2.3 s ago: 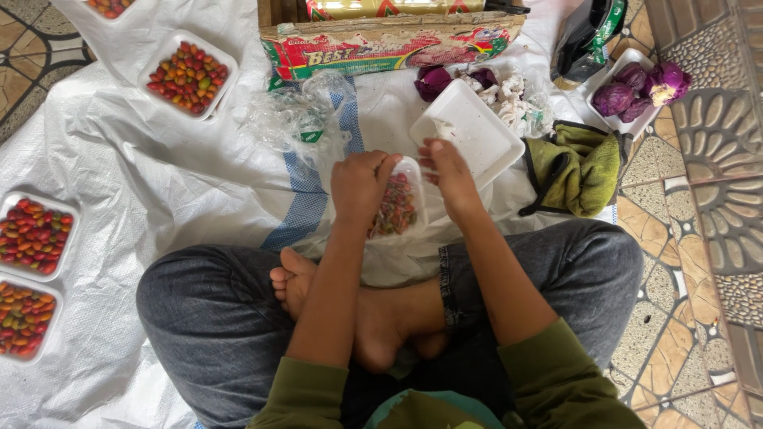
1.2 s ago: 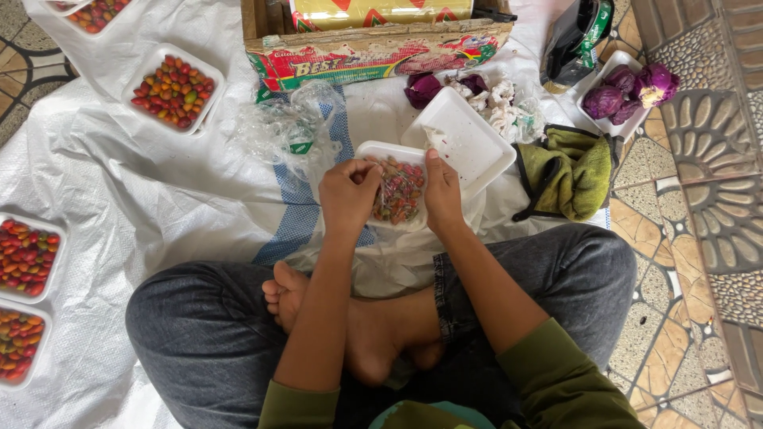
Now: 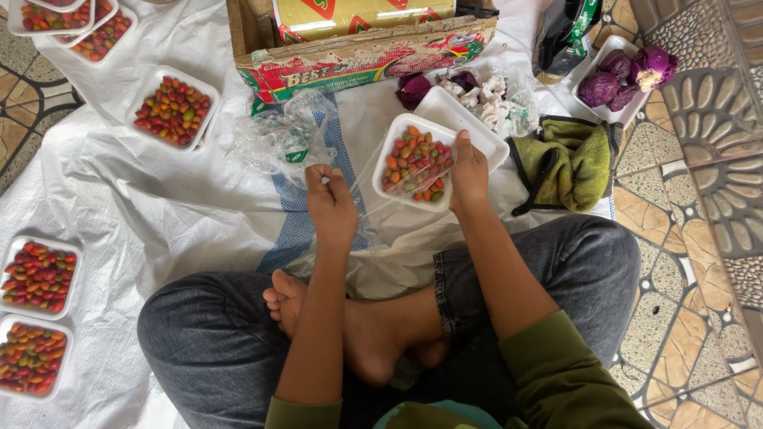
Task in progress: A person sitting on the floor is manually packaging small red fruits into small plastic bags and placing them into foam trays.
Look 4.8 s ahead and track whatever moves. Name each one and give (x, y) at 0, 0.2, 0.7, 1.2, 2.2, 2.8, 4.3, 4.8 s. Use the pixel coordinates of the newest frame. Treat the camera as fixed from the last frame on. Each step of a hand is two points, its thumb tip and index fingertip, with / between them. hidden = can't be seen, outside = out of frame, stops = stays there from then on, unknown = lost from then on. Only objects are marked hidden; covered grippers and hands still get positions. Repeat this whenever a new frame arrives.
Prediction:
white foam tray of small red fruits in cling film: (416, 163) (416, 163) (428, 153) (402, 176) (391, 191) (361, 174) stops
left hand: (331, 171)/(336, 175) (350, 169)/(354, 175) (394, 217)/(399, 209) (376, 179)/(373, 184) (347, 160)/(369, 177) (316, 159)/(341, 177) (316, 162)/(339, 178) (312, 161)/(333, 179)
right hand: (469, 129)/(447, 146) (469, 128)/(447, 143) (482, 126)/(458, 139) (448, 132)/(428, 152) (422, 137)/(405, 160) (390, 179)/(397, 176) (417, 172)/(420, 175) (411, 183)/(416, 187)

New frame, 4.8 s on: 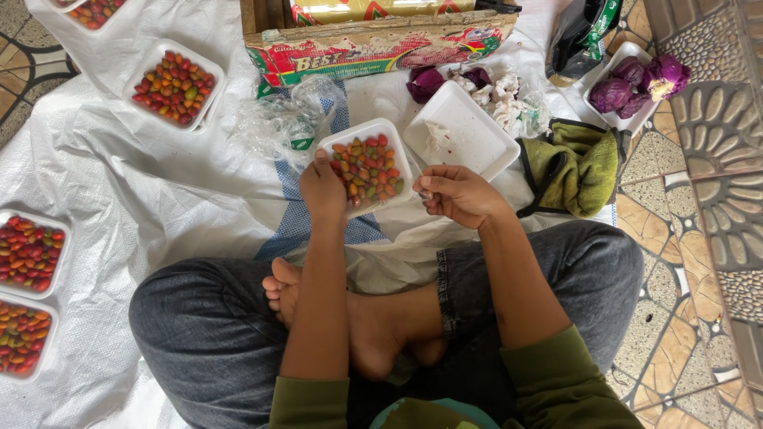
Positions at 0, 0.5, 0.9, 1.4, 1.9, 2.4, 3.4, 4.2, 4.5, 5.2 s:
white foam tray of small red fruits in cling film: (365, 167) (367, 168) (385, 177) (377, 171) (389, 175) (399, 177) (404, 178) (410, 171) (413, 172) (428, 156)
left hand: (320, 151)/(340, 170) (321, 149)/(343, 170) (344, 147)/(360, 170) (332, 146)/(348, 173) (349, 146)/(361, 170) (351, 143)/(366, 154) (321, 145)/(334, 153) (332, 149)/(345, 158) (329, 149)/(340, 161) (385, 196)/(381, 193)
right hand: (421, 178)/(426, 183) (428, 169)/(431, 173) (411, 171)/(400, 169) (423, 174)/(415, 157) (425, 150)/(408, 149) (441, 137)/(422, 162) (447, 137)/(428, 162) (456, 139)/(435, 154) (459, 141)/(438, 155) (480, 136)/(458, 144)

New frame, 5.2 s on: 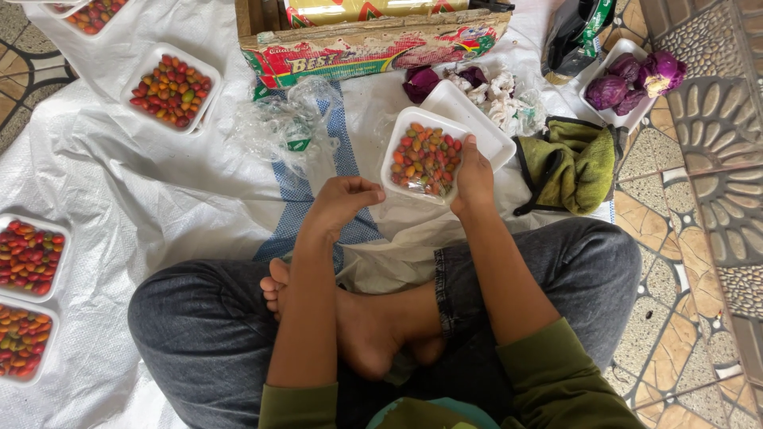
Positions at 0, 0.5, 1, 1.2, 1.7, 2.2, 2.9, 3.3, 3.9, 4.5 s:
white foam tray of small red fruits in cling film: (426, 156) (429, 154) (402, 175) (400, 177) (395, 181) (392, 188) (388, 188) (399, 178) (438, 141) (408, 130)
left hand: (383, 197)/(379, 193) (364, 194)/(362, 194) (351, 148)/(367, 160) (320, 146)/(343, 162) (323, 146)/(339, 158) (352, 156)/(363, 162) (346, 182)/(354, 193) (362, 154)/(366, 168) (375, 159)/(386, 184) (396, 172)/(390, 172)
right hand: (477, 135)/(455, 143) (481, 135)/(460, 141) (446, 142)/(426, 155) (442, 140)/(424, 158) (438, 142)/(420, 160) (434, 147)/(415, 166) (432, 140)/(413, 169) (442, 143)/(425, 166) (494, 142)/(471, 141) (477, 133)/(450, 130)

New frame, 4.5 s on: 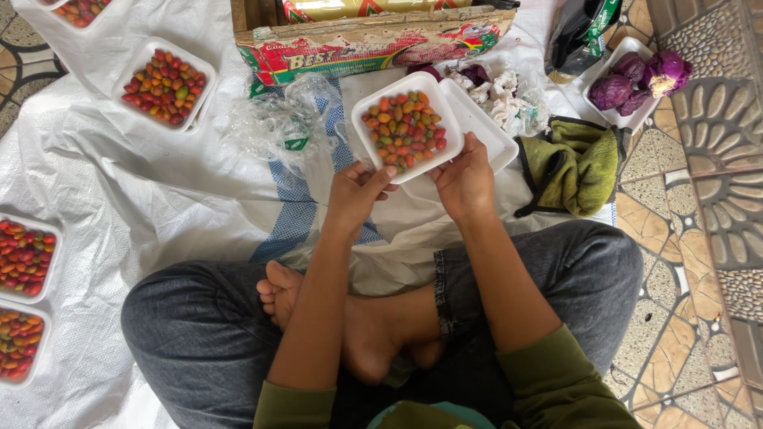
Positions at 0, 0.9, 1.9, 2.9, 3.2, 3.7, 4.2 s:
white foam tray of small red fruits in cling film: (407, 127) (429, 165) (440, 153) (427, 176) (424, 178) (391, 203) (392, 198)
left hand: (394, 170)/(387, 170) (332, 139)/(373, 159) (303, 158)/(288, 157) (378, 169)/(379, 135) (373, 163)/(377, 154) (389, 162)/(394, 159) (377, 149)/(395, 151)
right hand: (476, 131)/(449, 127) (480, 123)/(447, 137) (492, 120)/(468, 137) (470, 135)/(443, 150) (469, 135)/(441, 150) (431, 149)/(412, 182) (433, 142)/(418, 175)

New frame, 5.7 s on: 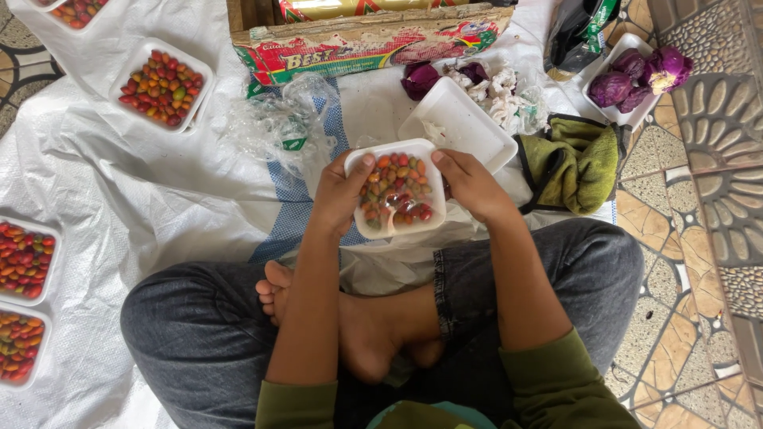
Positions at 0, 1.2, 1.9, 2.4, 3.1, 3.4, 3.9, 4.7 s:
white foam tray of small red fruits in cling film: (396, 188) (393, 172) (397, 198) (398, 206) (411, 191) (415, 187) (392, 160) (404, 132)
left hand: (374, 156)/(375, 158) (366, 152)/(365, 154) (362, 160)/(367, 170) (382, 170)/(391, 176) (374, 165)/(393, 173) (349, 146)/(386, 155) (337, 149)/(363, 145) (380, 165)/(386, 152)
right hand: (438, 149)/(426, 173) (439, 139)/(424, 143) (424, 159)/(417, 158) (424, 162)/(417, 168) (440, 144)/(430, 149) (444, 143)/(437, 153) (485, 126)/(448, 123) (462, 143)/(422, 134)

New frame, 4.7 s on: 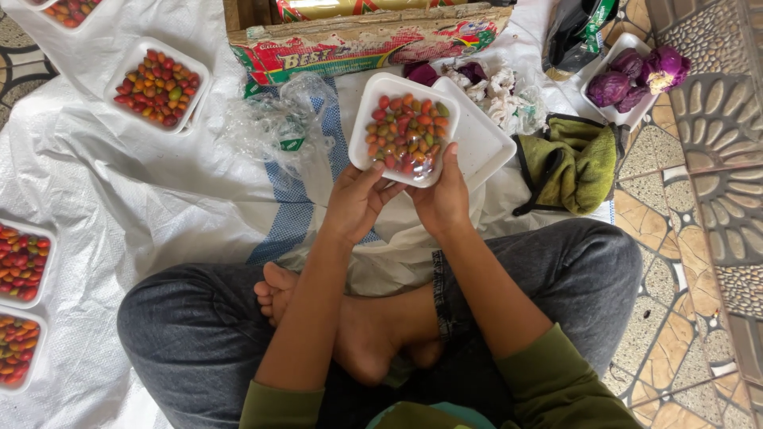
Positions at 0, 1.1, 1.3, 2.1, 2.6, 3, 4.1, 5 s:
white foam tray of small red fruits in cling film: (404, 130) (392, 219) (387, 216) (379, 220) (392, 189) (406, 158) (376, 153) (136, 83)
left hand: (380, 163)/(386, 150) (370, 184)/(369, 188) (349, 165)/(354, 171) (373, 186)/(380, 190) (354, 153)/(380, 149) (344, 148)/(373, 135) (330, 138)/(344, 134) (92, 117)/(114, 111)
right hand: (462, 142)/(422, 132) (415, 171)/(416, 201) (412, 174)/(415, 201) (405, 170)/(409, 206) (430, 142)/(415, 162) (457, 136)/(436, 139) (440, 140)/(401, 131) (333, 245)/(325, 250)

